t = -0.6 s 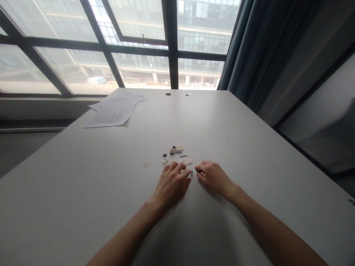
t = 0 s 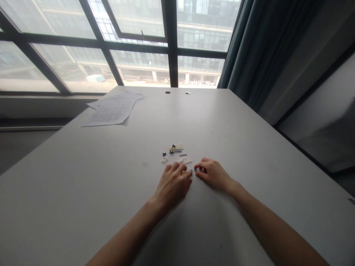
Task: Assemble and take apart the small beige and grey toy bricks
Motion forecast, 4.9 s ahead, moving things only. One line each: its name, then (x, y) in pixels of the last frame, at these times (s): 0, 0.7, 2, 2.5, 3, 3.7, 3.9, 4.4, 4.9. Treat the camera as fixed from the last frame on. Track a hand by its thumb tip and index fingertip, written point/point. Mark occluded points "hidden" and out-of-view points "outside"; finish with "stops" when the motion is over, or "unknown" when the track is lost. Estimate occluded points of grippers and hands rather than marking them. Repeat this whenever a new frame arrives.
dark grey square brick: (171, 151) (171, 151) (172, 151) (187, 167) (188, 168) (189, 168) (190, 168) (203, 170) (200, 172)
left hand: (191, 179)/(192, 176) (190, 179)/(192, 176) (172, 153)/(173, 151) (188, 165)/(191, 163) (188, 166)/(189, 166) (191, 172)/(189, 171) (191, 171)/(191, 170) (167, 160)/(166, 159) (156, 158)/(154, 156)
right hand: (197, 173)/(194, 168) (195, 174)/(193, 171) (198, 165)/(195, 162) (190, 171)/(186, 163) (193, 168)/(188, 168) (192, 169)/(189, 165) (191, 169)/(187, 165) (206, 170)/(201, 168) (202, 174)/(197, 169)

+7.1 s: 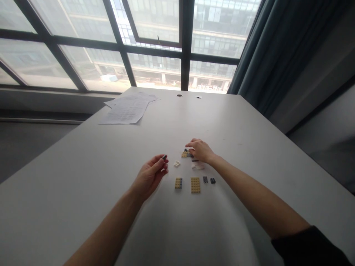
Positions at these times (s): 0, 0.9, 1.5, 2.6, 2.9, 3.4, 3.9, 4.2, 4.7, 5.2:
small dark grey connector piece: (165, 157) (163, 157) (164, 157) (207, 205) (209, 204) (210, 203) (209, 204) (208, 195) (206, 191) (206, 191)
small dark grey connector piece: (186, 149) (184, 151) (187, 150) (208, 190) (215, 203) (214, 204) (214, 204) (211, 194) (210, 190) (210, 189)
left hand: (165, 160)/(165, 157) (163, 160)/(164, 157) (164, 160)/(165, 157) (207, 208)/(209, 208) (207, 206)/(208, 206) (208, 205)/(208, 205) (195, 184)/(193, 182) (188, 178)/(186, 178) (182, 174)/(179, 176) (176, 170)/(174, 173)
right hand: (190, 149)/(185, 147) (185, 152)/(182, 152) (190, 150)/(186, 148) (220, 198)/(215, 198) (219, 207)/(212, 206) (215, 205)/(211, 203) (213, 206)/(209, 201) (211, 197)/(208, 195) (210, 192)/(206, 188) (211, 193)/(207, 187)

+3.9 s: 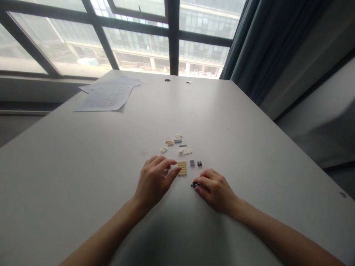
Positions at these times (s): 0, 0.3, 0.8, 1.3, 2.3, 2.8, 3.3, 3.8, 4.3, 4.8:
small dark grey connector piece: (193, 185) (192, 178) (191, 174) (191, 174) (191, 174) (191, 174) (191, 173) (188, 165) stops
small dark grey connector piece: (197, 185) (195, 177) (194, 172) stops
left hand: (179, 168)/(177, 166) (171, 163)/(169, 163) (166, 159)/(163, 162) (159, 156)/(157, 159) (154, 155)/(155, 155) (191, 178)/(192, 171) (191, 175)/(191, 173) (187, 168)/(188, 164) (191, 168)/(191, 164) (189, 167)/(192, 164)
right hand: (197, 187)/(194, 183) (196, 179)/(193, 178) (195, 175)/(191, 172) (196, 176)/(192, 171) (204, 167)/(199, 166) (192, 164)/(188, 159) (191, 165)/(187, 162) (192, 161)/(193, 159) (199, 165)/(200, 163) (199, 165)/(201, 163)

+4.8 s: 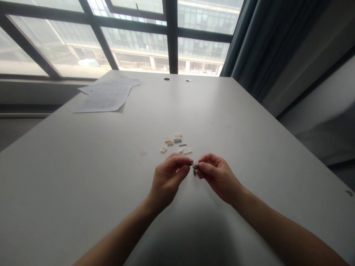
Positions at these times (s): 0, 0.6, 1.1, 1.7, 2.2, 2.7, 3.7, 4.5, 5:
left hand: (189, 167)/(191, 164) (190, 169)/(186, 164) (194, 169)/(191, 166) (195, 172)/(191, 169) (196, 171)/(191, 169) (195, 172)/(192, 170) (196, 168)/(195, 165) (193, 164)/(192, 165) (193, 164)/(192, 163)
right hand: (199, 165)/(201, 163) (197, 167)/(197, 163) (199, 166)/(200, 164) (198, 168)/(198, 167) (198, 168)/(198, 166) (198, 168)/(197, 168) (201, 158)/(198, 156) (199, 160)/(200, 163) (199, 162)/(200, 161)

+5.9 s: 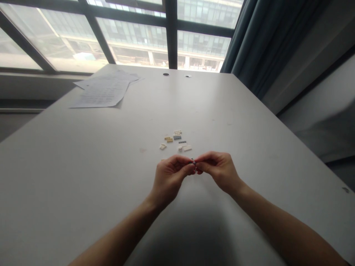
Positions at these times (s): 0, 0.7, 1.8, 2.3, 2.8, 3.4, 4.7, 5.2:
small grey plate: (196, 163) (196, 163) (197, 165) (213, 143) (202, 154) (189, 159) stops
small dark grey connector piece: (194, 163) (194, 164) (194, 165) (176, 155) (184, 160) (181, 162) stops
left hand: (197, 166)/(194, 166) (196, 166)/(194, 166) (195, 169)/(193, 167) (173, 158)/(169, 156) (185, 163)/(181, 159) (183, 164)/(179, 162) stops
right hand: (196, 166)/(196, 162) (197, 165)/(197, 162) (198, 167)/(198, 163) (216, 145)/(217, 142) (202, 155)/(202, 153) (192, 156)/(188, 158) (190, 165)/(189, 158) (191, 164)/(189, 160)

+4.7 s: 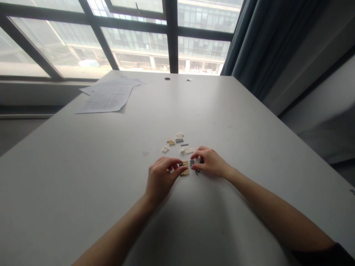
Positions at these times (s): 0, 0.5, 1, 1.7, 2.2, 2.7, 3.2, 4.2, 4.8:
small dark grey connector piece: (181, 164) (181, 164) (181, 165) (182, 166) (195, 180) (195, 181) (199, 182) (199, 178) (199, 177)
small dark grey connector piece: (197, 172) (197, 172) (197, 172) (197, 172) (199, 173) (203, 177) stops
left hand: (185, 167)/(181, 165) (185, 167)/(181, 165) (185, 167)/(181, 165) (186, 168)/(182, 166) (199, 182)/(194, 181) (193, 181)/(191, 185) (195, 183)/(198, 184) (196, 177)/(195, 179) (198, 179)/(199, 176)
right hand: (192, 168)/(191, 161) (194, 166)/(191, 163) (195, 166)/(192, 160) (196, 164)/(194, 159) (201, 176)/(198, 175) (206, 179)/(202, 177) stops

